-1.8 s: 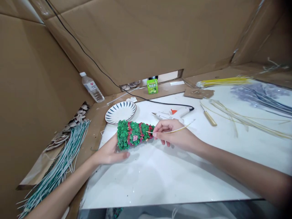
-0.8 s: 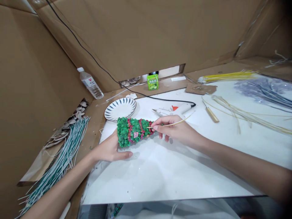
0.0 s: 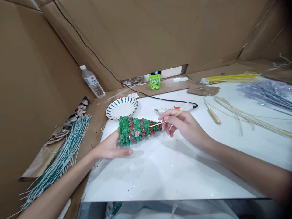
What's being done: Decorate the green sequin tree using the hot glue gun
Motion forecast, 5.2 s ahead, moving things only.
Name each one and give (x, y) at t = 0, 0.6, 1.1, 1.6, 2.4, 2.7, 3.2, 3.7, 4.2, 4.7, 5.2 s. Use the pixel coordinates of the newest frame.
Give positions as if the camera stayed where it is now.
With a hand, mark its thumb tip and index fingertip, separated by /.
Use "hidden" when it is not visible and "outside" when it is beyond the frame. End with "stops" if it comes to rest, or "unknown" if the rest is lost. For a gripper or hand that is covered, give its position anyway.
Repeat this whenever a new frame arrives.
yellow wire stem with clear tip: (169, 119) (163, 124) (162, 127) (161, 125) (159, 126) (158, 126) stops
left hand: (131, 152)/(136, 126) (130, 146)/(134, 125) (130, 144)/(134, 126) (131, 141)/(132, 127) (131, 137)/(131, 133) (132, 136)/(131, 131) (131, 137)/(131, 133) stops
right hand: (165, 118)/(161, 122) (163, 124)/(157, 124) (163, 129)/(160, 124) (168, 129)/(169, 131) (170, 128)/(168, 125) (168, 129)/(167, 127) (167, 124)/(168, 123) (168, 121)/(168, 121) (168, 124)/(168, 123) (168, 122)/(168, 123) (167, 125)/(165, 125)

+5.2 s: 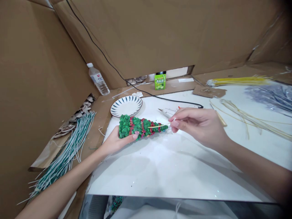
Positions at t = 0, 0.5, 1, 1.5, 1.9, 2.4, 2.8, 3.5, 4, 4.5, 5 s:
yellow wire stem with clear tip: (163, 126) (163, 126) (163, 126) (161, 132) (161, 127) (160, 127) (161, 127) (160, 125) (159, 125) (157, 127) (153, 127)
right hand: (174, 124)/(172, 124) (175, 124)/(173, 124) (176, 125)/(170, 126) (173, 124)/(169, 126) (175, 120)/(171, 121) (175, 119)/(171, 123) (175, 118)/(171, 123) (174, 121)/(171, 124) (171, 122)/(168, 123) (172, 129)/(165, 127) (164, 129)/(160, 128)

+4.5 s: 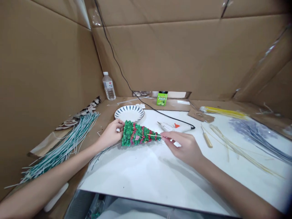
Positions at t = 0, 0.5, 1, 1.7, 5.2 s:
yellow wire stem with clear tip: (156, 136) (153, 135) (153, 134) (153, 135) (151, 139)
left hand: (125, 132)/(126, 135) (128, 137)/(129, 136) (129, 136)/(134, 134) (127, 135)/(135, 129) (130, 139)/(130, 139)
right hand: (168, 140)/(162, 137) (161, 139)/(158, 137) (159, 136)/(159, 141) (159, 137)/(158, 140) unknown

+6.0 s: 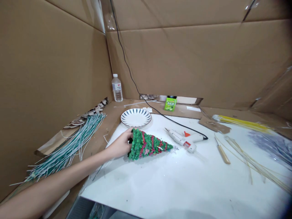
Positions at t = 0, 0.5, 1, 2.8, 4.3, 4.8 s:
left hand: (138, 145)/(144, 141) (142, 147)/(145, 140) (144, 147)/(144, 137) (147, 149)/(146, 133) (149, 150)/(148, 135) (145, 150)/(146, 137)

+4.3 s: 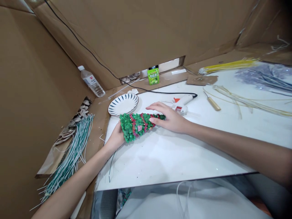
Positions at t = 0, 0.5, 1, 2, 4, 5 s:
white hot glue gun: (177, 106) (177, 106) (177, 106) (175, 107) (184, 125) (186, 126)
left hand: (141, 129)/(137, 116) (138, 131)/(136, 119) (138, 132)/(134, 117) (138, 133)/(137, 119) (136, 133)/(135, 127) (136, 133)/(136, 126)
right hand: (151, 119)/(146, 110) (151, 124)/(143, 115) (150, 124)/(143, 116) (190, 104)/(177, 102) (188, 100)/(187, 102) (180, 102)/(184, 105)

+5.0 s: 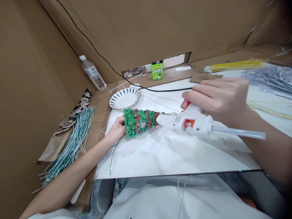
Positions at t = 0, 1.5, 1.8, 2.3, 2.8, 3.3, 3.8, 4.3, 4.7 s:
white hot glue gun: (188, 122) (187, 118) (187, 113) (187, 109) (183, 106) (183, 110) stops
left hand: (137, 127)/(137, 120) (137, 124)/(137, 113) (137, 124)/(137, 113) (137, 123)/(137, 114) (137, 123)/(137, 114) (138, 122)/(139, 114) (139, 124)/(138, 114) (138, 121)/(140, 113) (138, 122)/(140, 113)
right hand: (184, 98)/(187, 102) (191, 97)/(188, 94) (187, 99)/(186, 97) (184, 98)/(186, 94) (183, 101)/(184, 98) stops

